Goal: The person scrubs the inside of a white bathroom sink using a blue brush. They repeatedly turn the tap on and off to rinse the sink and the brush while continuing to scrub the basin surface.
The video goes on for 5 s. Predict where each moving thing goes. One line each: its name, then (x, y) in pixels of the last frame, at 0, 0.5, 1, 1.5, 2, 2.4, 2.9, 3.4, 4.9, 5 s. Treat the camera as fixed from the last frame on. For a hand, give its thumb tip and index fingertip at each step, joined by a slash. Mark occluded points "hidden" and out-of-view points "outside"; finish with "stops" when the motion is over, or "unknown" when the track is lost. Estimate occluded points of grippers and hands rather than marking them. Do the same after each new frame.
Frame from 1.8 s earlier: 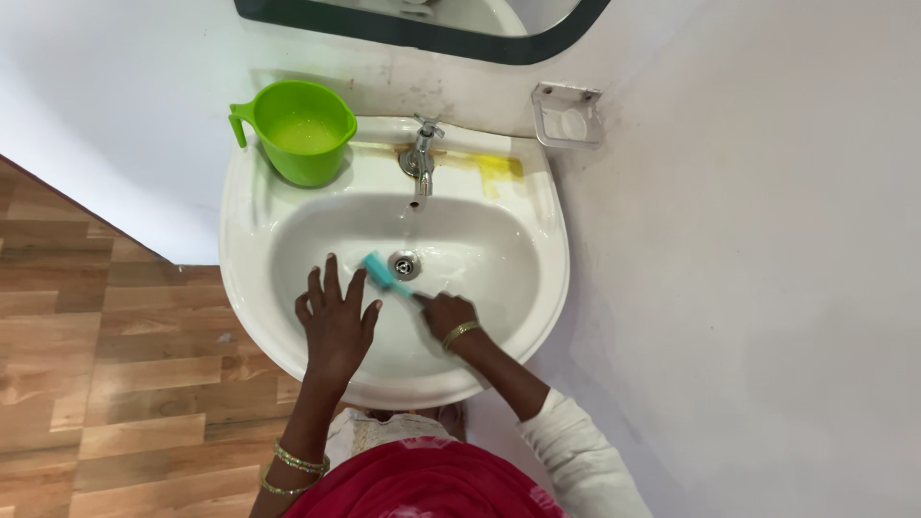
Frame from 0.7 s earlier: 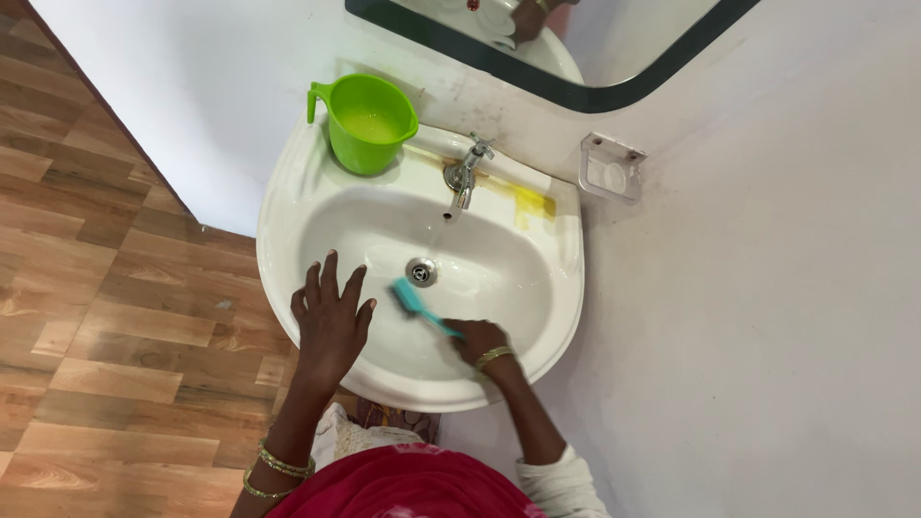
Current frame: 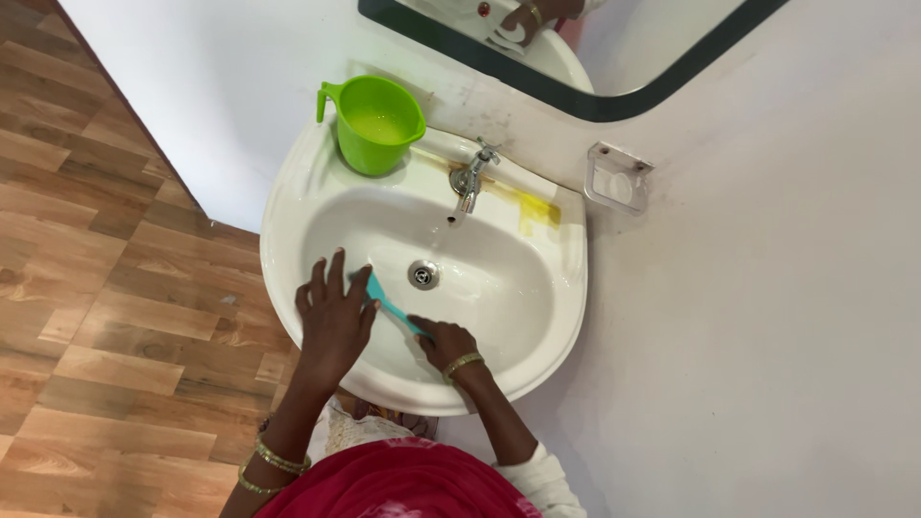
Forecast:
blue scrub brush: (391, 308) (382, 275) (470, 340) (445, 289) (428, 294) (450, 290) (445, 284) (429, 281) (433, 283) (449, 278)
left hand: (376, 305)/(366, 270) (359, 271)/(342, 232) (361, 279)/(345, 241) (354, 283)/(339, 246) (404, 237)/(414, 213) (470, 153)/(477, 146) (471, 142)/(473, 144) (489, 137)/(486, 137) (371, 259)/(376, 229) (370, 266)/(373, 236)
right hand: (426, 339)/(417, 320) (399, 309)/(400, 290) (497, 363)/(490, 347) (454, 314)/(452, 299) (441, 322)/(439, 307) (458, 315)/(458, 302) (448, 312)/(453, 296) (446, 305)/(444, 287) (446, 308)/(441, 292) (458, 303)/(458, 292)

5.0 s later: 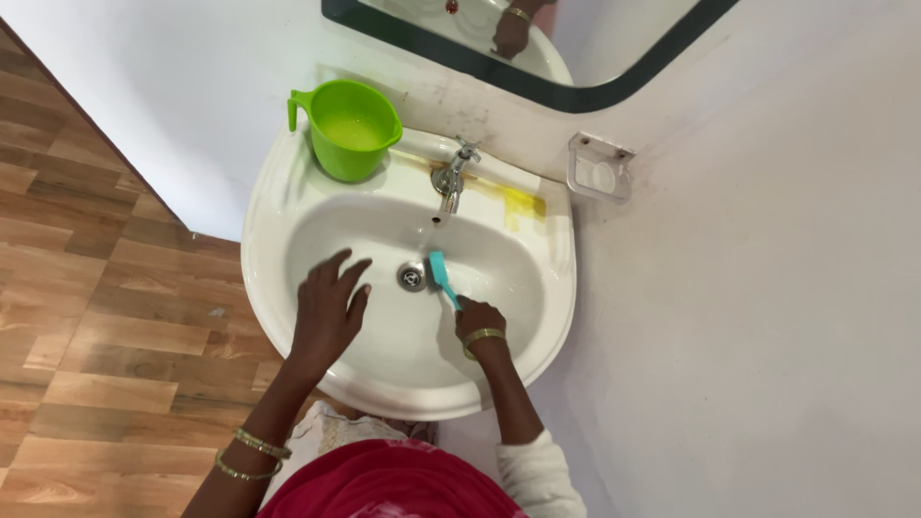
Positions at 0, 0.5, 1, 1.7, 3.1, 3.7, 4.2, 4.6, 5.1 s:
blue scrub brush: (448, 289) (383, 295) (391, 311) (462, 322) (333, 268) (380, 264) (403, 293) (449, 311) (410, 287)
left hand: (367, 289)/(368, 259) (403, 325)/(397, 309) (361, 334)/(373, 312) (435, 345)/(436, 332) (309, 306)/(313, 294) (369, 288)/(360, 292) (388, 305)/(375, 315) (431, 323)/(425, 326) (400, 307)/(392, 311)
right hand: (458, 314)/(457, 303) (399, 327)/(398, 305) (396, 343)/(390, 321) (470, 326)/(470, 301) (490, 336)/(490, 310) (490, 354)/(494, 329) (484, 374)/(492, 351) (485, 378)/(493, 351) (493, 373)/(495, 344)

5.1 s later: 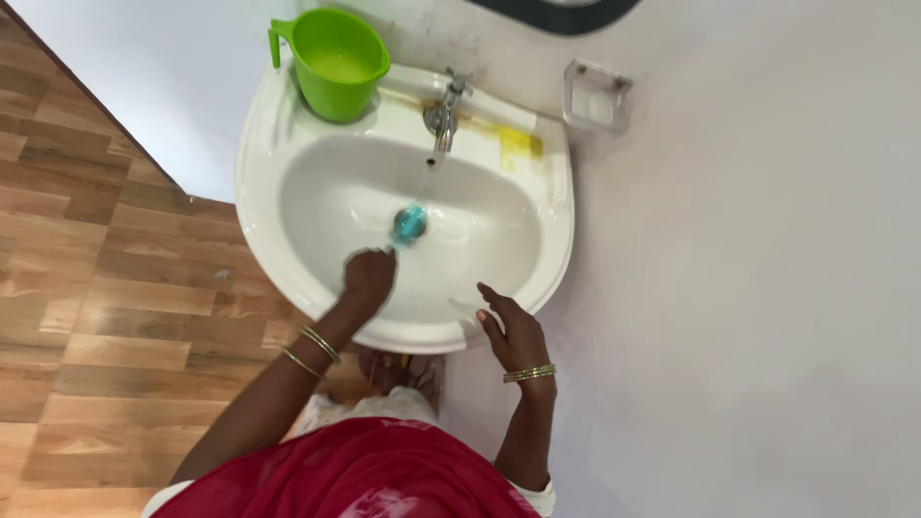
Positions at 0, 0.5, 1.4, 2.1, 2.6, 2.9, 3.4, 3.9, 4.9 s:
blue scrub brush: (400, 239) (387, 236) (407, 263) (338, 261) (453, 278) (433, 246) (309, 236) (431, 272) (431, 293)
left hand: (391, 259)/(384, 265) (389, 256)/(380, 276) (404, 286)/(396, 287) (332, 287)/(335, 290) (443, 293)/(436, 294) (422, 272)/(423, 275) (308, 270)/(300, 275) (419, 296)/(418, 294) (403, 303)/(399, 304)
right hand: (481, 312)/(483, 284) (520, 280)/(514, 252) (519, 273)/(513, 245) (504, 282)/(497, 253) (506, 281)/(502, 252) (502, 287)/(495, 259) (508, 286)/(500, 258) (512, 285)/(504, 256) (474, 303)/(475, 270)

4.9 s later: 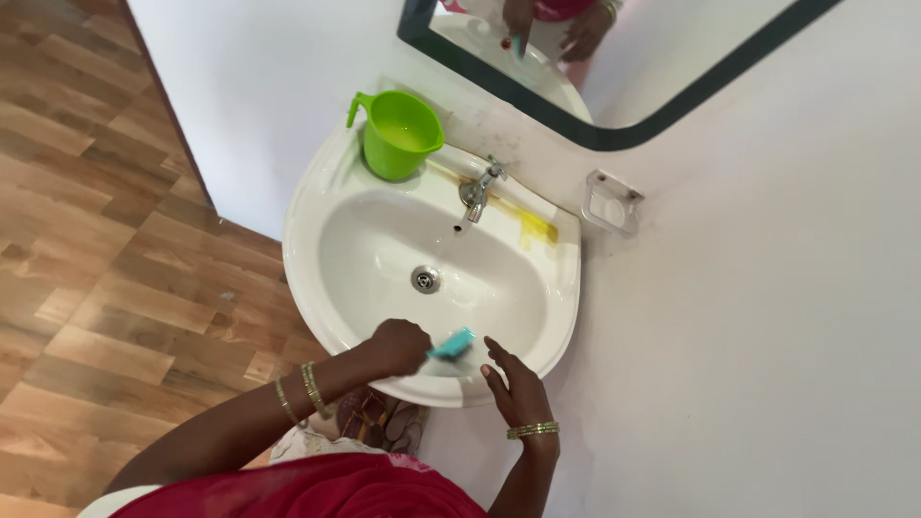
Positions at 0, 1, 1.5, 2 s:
blue scrub brush: (439, 350) (339, 303) (440, 324) (475, 337)
left hand: (410, 353)/(406, 353) (321, 322)/(327, 311) (419, 347)/(417, 339) (456, 369)/(453, 359)
right hand: (483, 366)/(490, 335) (502, 359)/(504, 329) (505, 356)/(505, 328) (515, 355)/(514, 326)

